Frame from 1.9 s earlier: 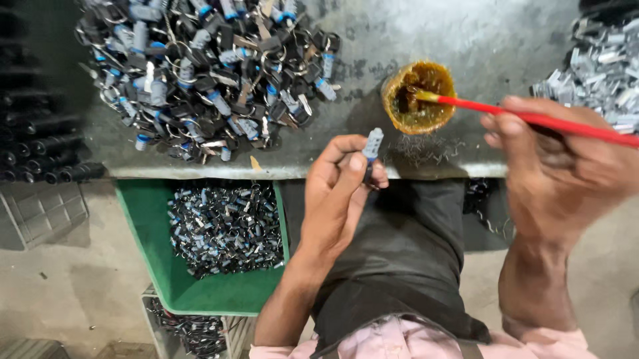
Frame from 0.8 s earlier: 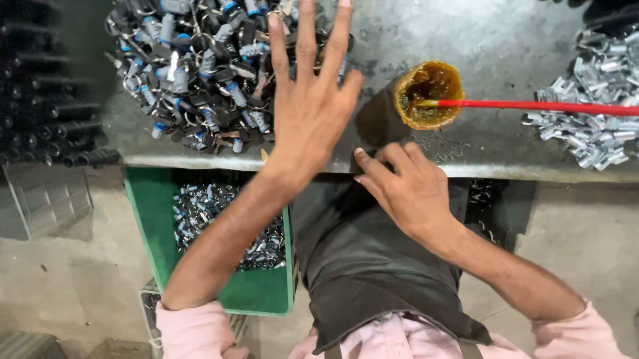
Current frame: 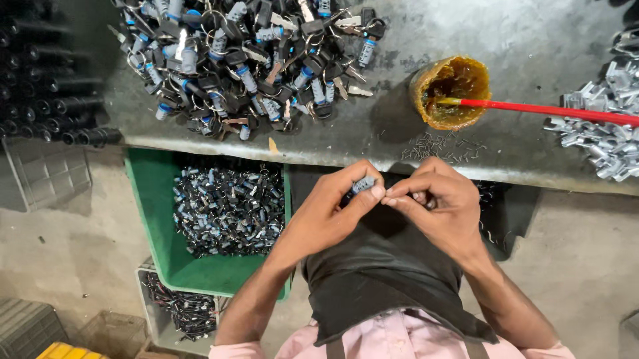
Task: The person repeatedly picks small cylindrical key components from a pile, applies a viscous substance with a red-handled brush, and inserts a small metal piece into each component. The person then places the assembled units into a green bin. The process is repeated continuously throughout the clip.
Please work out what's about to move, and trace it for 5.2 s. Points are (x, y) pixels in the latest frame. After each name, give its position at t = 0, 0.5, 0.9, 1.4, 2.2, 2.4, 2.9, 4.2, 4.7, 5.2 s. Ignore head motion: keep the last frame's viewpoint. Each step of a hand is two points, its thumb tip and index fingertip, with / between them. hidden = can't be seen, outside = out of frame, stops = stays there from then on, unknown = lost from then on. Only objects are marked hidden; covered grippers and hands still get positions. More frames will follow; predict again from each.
red-handled brush: (539, 110) (539, 110) (539, 110) (539, 110) (546, 152) (550, 149) (558, 58) stops
grey lock cylinder with keys: (363, 185) (359, 175) (371, 182) (381, 199) (403, 134) (408, 149) hidden hidden hidden hidden
grey lock cylinder with keys: (366, 52) (366, 52) (366, 52) (366, 52) (366, 52) (366, 52) (366, 52) (382, 194) (388, 197) (393, 202)
left hand: (373, 192)/(371, 193) (361, 183)/(368, 161) (365, 190)/(373, 177) (373, 199)/(388, 188) (383, 147)/(394, 140) (389, 147)/(402, 138) (356, 117)/(326, 110) (373, 202)/(382, 186) (378, 203)/(388, 188) (381, 205)/(398, 192)
right hand: (389, 199)/(394, 190) (380, 191)/(390, 183) (384, 192)/(393, 186) (394, 207)/(421, 177) (574, 155)/(582, 153) (555, 141)/(561, 137) (369, 183)/(363, 153) (399, 204)/(407, 197) (404, 205)/(412, 199) (401, 215)/(428, 193)

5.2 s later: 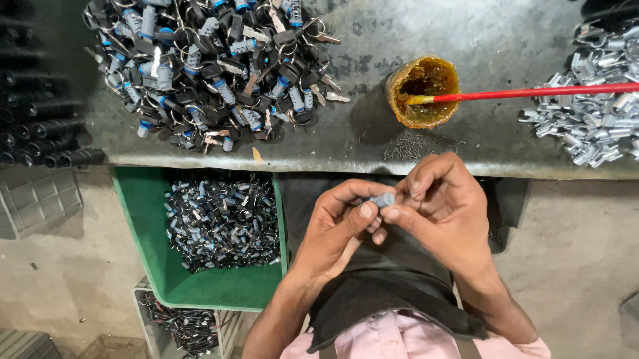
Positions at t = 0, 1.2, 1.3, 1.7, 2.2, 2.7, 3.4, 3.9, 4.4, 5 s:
red-handled brush: (524, 93) (524, 93) (524, 93) (524, 93) (524, 93) (524, 93) (524, 93) (524, 93) (524, 93) (551, 132)
grey lock cylinder with keys: (308, 98) (308, 98) (308, 98) (329, 121) (360, 192) (385, 189) (399, 182) (396, 190) (400, 208) (391, 123)
left hand: (372, 206)/(387, 191) (294, 216)/(286, 208) (298, 157)/(284, 152) (330, 131)/(322, 120) (352, 191)/(378, 190) (365, 195)/(376, 192) (373, 195)/(376, 177) (376, 198)/(386, 187) (381, 208)/(396, 196) (369, 142)/(380, 136)
right hand: (392, 214)/(416, 191) (402, 202)/(401, 171) (372, 188)/(368, 156) (369, 181)/(364, 156) (381, 202)/(391, 196) (392, 196)/(405, 190) (397, 205)/(407, 197) (398, 208)/(407, 196) (424, 208)/(455, 162) (582, 117)/(579, 111)

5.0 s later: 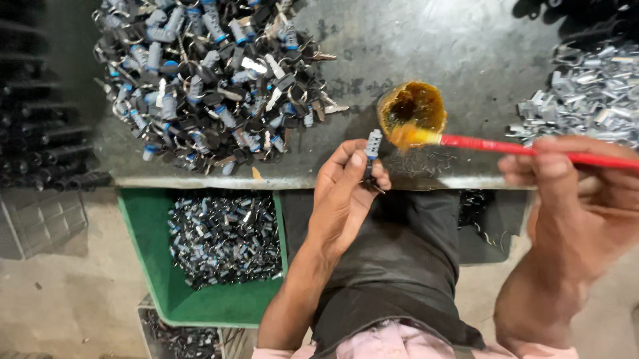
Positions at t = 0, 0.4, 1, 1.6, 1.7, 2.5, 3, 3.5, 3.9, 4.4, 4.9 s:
red-handled brush: (519, 150) (509, 152) (509, 74) (509, 74) (509, 74) (516, 132) (508, 161) (506, 131) stops
grey lock cylinder with keys: hidden hidden (294, 150) (358, 198) (362, 200) (354, 177) (380, 158) hidden hidden hidden hidden
grey lock cylinder with keys: hidden hidden hidden (280, 129) (280, 129) (280, 129) (280, 129) (280, 129) (295, 159) (317, 207) (366, 204)
left hand: (358, 161)/(368, 154) (328, 211)/(315, 207) (301, 154)/(287, 144) (355, 207)/(367, 186) (357, 210)/(367, 192) (346, 188)/(350, 174) (357, 171)/(372, 164) (305, 255)/(322, 243) (284, 132)/(283, 119) (307, 201)/(334, 198) (356, 214)/(369, 199)
right hand: (547, 135)/(545, 129) (482, 155)/(487, 145) (355, 201)/(352, 165) (377, 212)/(383, 205) (378, 210)/(383, 203) (485, 123)/(492, 118) (527, 159)/(526, 158) (437, 175)/(435, 155) (377, 179)/(377, 155) (374, 214)/(376, 206) (377, 215)/(385, 208)

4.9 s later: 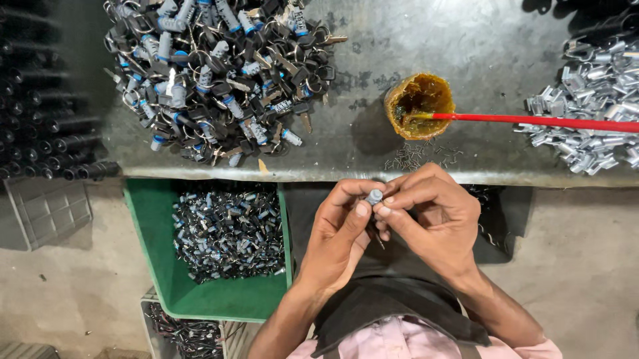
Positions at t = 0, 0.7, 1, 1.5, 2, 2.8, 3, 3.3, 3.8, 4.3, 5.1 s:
red-handled brush: (524, 120) (528, 130) (528, 146) (519, 98) stops
grey lock cylinder with keys: (373, 197) (390, 145) (386, 139) hidden hidden hidden hidden hidden hidden hidden hidden
grey lock cylinder with keys: (292, 138) (292, 138) (292, 138) (296, 141) (345, 181) (367, 178) (365, 157) (329, 161) (334, 185) (342, 170) (369, 166)
grey lock cylinder with keys: (282, 106) (282, 106) (282, 106) (282, 106) (342, 229) (347, 204) (348, 199) (349, 191) (372, 177) (363, 197) (361, 198)
left hand: (363, 207)/(376, 193) (376, 155)/(385, 148) (372, 148)/(384, 143) (283, 164)/(290, 141) (342, 182)/(359, 183) (375, 181)/(366, 180) (370, 160)/(359, 156) (327, 162)/(347, 149) (346, 190)/(350, 177) (354, 178)/(338, 153) (355, 211)/(362, 187)
right hand: (385, 209)/(393, 203) (502, 122)/(508, 115) (542, 139)/(537, 138) (404, 195)/(400, 169) (399, 190)/(396, 181) (392, 191)/(393, 181) (392, 178)/(395, 169) (374, 214)/(379, 210) (368, 208)/(372, 205) (385, 199)/(389, 198) (379, 214)/(389, 207)

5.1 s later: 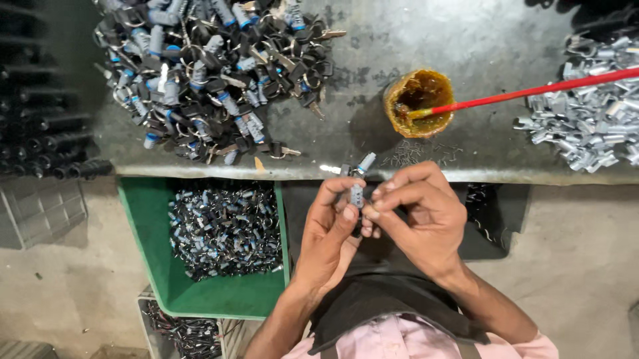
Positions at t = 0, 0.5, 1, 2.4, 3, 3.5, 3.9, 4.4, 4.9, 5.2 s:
red-handled brush: (521, 94) (521, 94) (521, 94) (521, 94) (546, 89) (549, 149) (550, 149) (524, 123) stops
grey lock cylinder with keys: (356, 196) (367, 208) (369, 205) (385, 204) (378, 188) (378, 138) (380, 159) (313, 180) (294, 184) (295, 185)
left hand: (350, 210)/(357, 185) (355, 214)/(374, 198) (366, 212)/(375, 193) (372, 212)/(383, 201) (363, 204)/(371, 186) (362, 147)/(377, 140) (364, 170)/(377, 160) (308, 195)/(313, 176) (289, 194)/(297, 178) (288, 195)/(297, 179)
right hand: (374, 212)/(385, 205) (378, 216)/(387, 206) (384, 212)/(390, 201) (393, 212)/(405, 202) (491, 123)/(545, 78) (595, 146)/(592, 143) (576, 140)/(577, 143) (386, 189)/(383, 161) (351, 164)/(355, 137) (352, 159)/(348, 136)

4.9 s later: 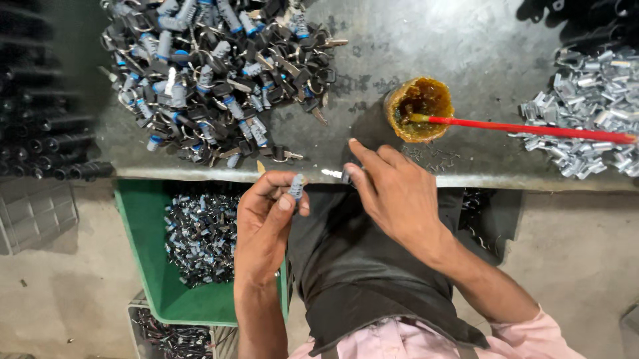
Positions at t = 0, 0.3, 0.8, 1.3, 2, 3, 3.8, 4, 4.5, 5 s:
red-handled brush: (522, 129) (522, 129) (522, 129) (522, 129) (522, 129) (522, 129) (522, 129) (522, 129) (513, 132) (527, 159)
grey lock cylinder with keys: (348, 175) (348, 175) (348, 175) (348, 175) (348, 175) (361, 196) (375, 204) (377, 206) (376, 168) (380, 155)
grey lock cylinder with keys: (297, 186) (297, 188) (289, 186) (347, 190) hidden hidden hidden hidden hidden hidden
left hand: (292, 196)/(299, 181) (291, 198)/(298, 182) (289, 198)/(288, 179) (341, 204)/(347, 187) (301, 225)/(296, 218) (361, 203)/(372, 186) (362, 207)/(384, 194) (364, 208)/(386, 194) (364, 179)/(368, 166) (361, 159)/(375, 149)
right hand: (352, 167)/(356, 141) (353, 163)/(349, 140) (326, 192)/(325, 184) (358, 201)/(363, 191) (410, 201)/(409, 189) (389, 208)/(397, 202) (387, 211)/(392, 204) (387, 215)/(394, 207) (489, 139)/(515, 119) (547, 153)/(546, 150)

